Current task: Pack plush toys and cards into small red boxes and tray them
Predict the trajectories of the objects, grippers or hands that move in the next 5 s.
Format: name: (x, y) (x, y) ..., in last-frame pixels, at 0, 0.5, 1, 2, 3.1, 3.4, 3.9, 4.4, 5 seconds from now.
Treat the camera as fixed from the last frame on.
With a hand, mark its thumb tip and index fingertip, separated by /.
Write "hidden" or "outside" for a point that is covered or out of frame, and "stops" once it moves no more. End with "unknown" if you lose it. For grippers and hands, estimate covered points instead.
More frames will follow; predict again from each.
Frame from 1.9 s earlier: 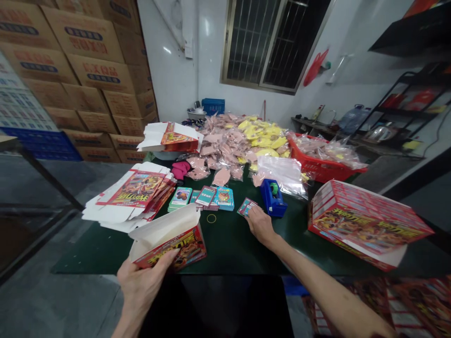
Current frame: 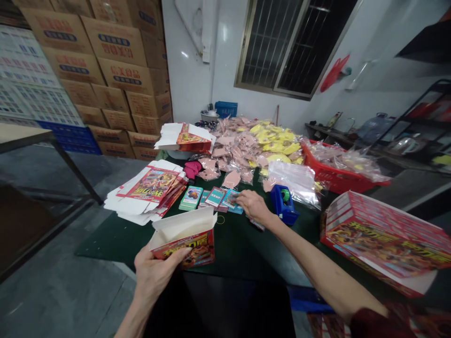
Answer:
small red printed box: (185, 242) (223, 249) (221, 242) (226, 239) (223, 242) (229, 234) (231, 227) (232, 228) (232, 231)
illustrated trading card: (231, 199) (234, 231) (222, 230) hidden hidden hidden hidden hidden hidden
left hand: (187, 246)/(178, 244) (225, 256)/(217, 243) (218, 244)/(196, 226) (208, 224)/(208, 225) (222, 246)/(218, 234) (225, 235)/(221, 225) (229, 230)/(223, 219) (228, 229)/(223, 219) (231, 234)/(226, 224)
right hand: (239, 198)/(237, 200) (257, 228)/(241, 223) (249, 232)/(262, 210) (248, 242)/(243, 228) (242, 250)/(236, 243) (268, 225)/(273, 210) (295, 199)/(296, 200) (296, 209)/(298, 207) (244, 233)/(243, 247)

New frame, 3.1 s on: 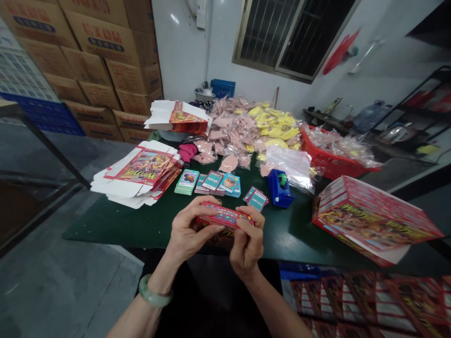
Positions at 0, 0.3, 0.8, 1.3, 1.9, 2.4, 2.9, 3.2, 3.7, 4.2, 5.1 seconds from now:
small red printed box: (222, 223) (228, 215) (230, 208) (230, 209) (231, 213) (233, 211) (240, 215) (429, 257) (419, 239) (428, 238) hidden
left hand: (220, 227)/(217, 215) (224, 217)/(220, 206) (227, 212)/(221, 201) (226, 211)/(221, 201) (229, 216)/(224, 205) (227, 216)/(239, 206) (242, 209)/(236, 196) (413, 255)/(424, 243) (421, 231)/(432, 229) (412, 229)/(432, 208) (144, 191)/(144, 181)
right hand: (241, 231)/(236, 224) (267, 206)/(272, 192) (290, 183)/(291, 184) (291, 193)/(293, 190) (244, 214)/(242, 228) (234, 215)/(232, 229) (336, 241)/(332, 237) (423, 261)/(428, 256) (394, 272)/(393, 259) (391, 283)/(393, 275) (146, 155)/(149, 149)

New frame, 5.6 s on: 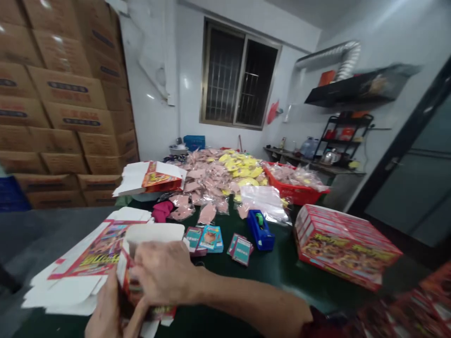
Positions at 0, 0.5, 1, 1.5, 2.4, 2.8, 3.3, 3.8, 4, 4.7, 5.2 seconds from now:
small red printed box: (148, 268) (188, 272) (211, 279) (202, 285) (206, 295) (205, 292) (209, 286) (208, 287) (208, 283) stops
left hand: (144, 295)/(122, 268) (200, 282)/(189, 274) (209, 287)/(188, 263) unknown
right hand: (131, 274)/(138, 265) (230, 253)/(233, 243) (231, 269)/(229, 254) (231, 268)/(229, 249) (229, 274)/(222, 270) (228, 284)/(223, 273) (273, 233)/(274, 229) (269, 226)/(269, 227) (272, 232)/(271, 231) (254, 269)/(253, 275) (214, 279)/(230, 253)

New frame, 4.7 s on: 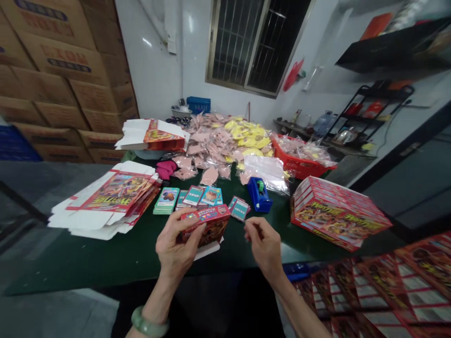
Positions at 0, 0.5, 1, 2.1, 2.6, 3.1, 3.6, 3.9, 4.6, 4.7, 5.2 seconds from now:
small red printed box: (205, 227) (205, 228) (207, 224) (215, 231) (205, 236) (195, 242) (194, 265) (194, 283) (207, 278) (209, 274) (217, 243)
bagged pink and white plush toy: hidden hidden hidden hidden hidden hidden (246, 212) (261, 198) (228, 207) (231, 210) (228, 212)
left hand: (201, 226)/(198, 221) (202, 228)/(196, 216) (202, 227)/(214, 212) (206, 232)/(195, 202) unknown
right hand: (249, 221)/(248, 226) (214, 222)/(230, 205) (207, 224)/(223, 211) (236, 183)/(229, 174) (254, 162)/(257, 161) (247, 159)/(248, 153) (263, 230)/(249, 207) (269, 191)/(271, 194) (252, 191)/(256, 195) (249, 196)/(251, 200) (240, 214)/(237, 213)

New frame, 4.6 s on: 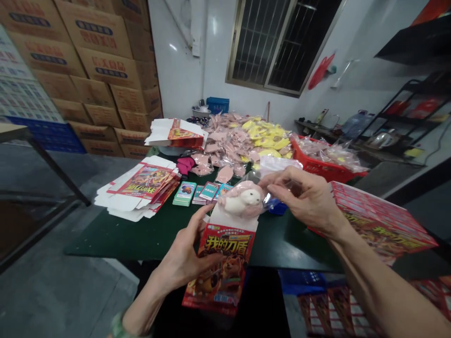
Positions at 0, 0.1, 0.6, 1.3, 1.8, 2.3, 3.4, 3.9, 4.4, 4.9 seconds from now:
small red printed box: (220, 263) (221, 260) (230, 234) (221, 225) (183, 220) (179, 224) (178, 223) (179, 223) (211, 234) (197, 231)
illustrated trading card: hidden hidden (226, 191) (226, 191) (226, 191) (226, 191) (225, 190) (232, 182) (216, 195) (204, 215)
left hand: (223, 253)/(214, 205) (223, 252)/(215, 204) (226, 238)/(223, 209) (218, 232)/(205, 207) (183, 222)/(151, 210) (176, 224)/(147, 208) (173, 225)/(143, 206) (175, 224)/(144, 207) (207, 231)/(184, 207) (204, 232)/(177, 217)
right hand: (267, 187)/(272, 191) (265, 192)/(266, 196) (254, 208)/(251, 207) (220, 237)/(221, 220) (257, 203)/(254, 201) (254, 210)/(254, 214) (224, 194)/(232, 198) (237, 183)/(237, 185) (247, 193)/(251, 173) (204, 237)/(208, 210)

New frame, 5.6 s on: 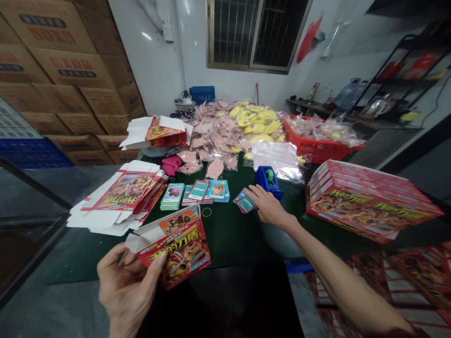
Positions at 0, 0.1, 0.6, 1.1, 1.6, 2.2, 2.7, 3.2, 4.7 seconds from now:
small red printed box: (175, 249) (176, 248) (176, 249) (193, 246) (199, 239) (199, 238) (200, 236) (198, 240) (199, 244)
illustrated trading card: (178, 222) (179, 221) (181, 222) (202, 230) (206, 219) (208, 228) (207, 225) (207, 227) hidden
left hand: (165, 255)/(132, 246) (165, 254)/(132, 244) (165, 256)/(133, 244) (178, 258)/(146, 249) (185, 247)/(167, 230) (185, 250)/(168, 242) (172, 241)/(181, 231) (171, 245)/(182, 236) (175, 238)/(172, 239)
right hand: (261, 209)/(243, 193) (260, 207)/(239, 191) (249, 201)/(234, 194) (235, 215)/(229, 194) (220, 232)/(224, 211) (210, 205)/(215, 209) (230, 212)/(231, 202) (211, 239)/(209, 215) (229, 237)/(227, 227)

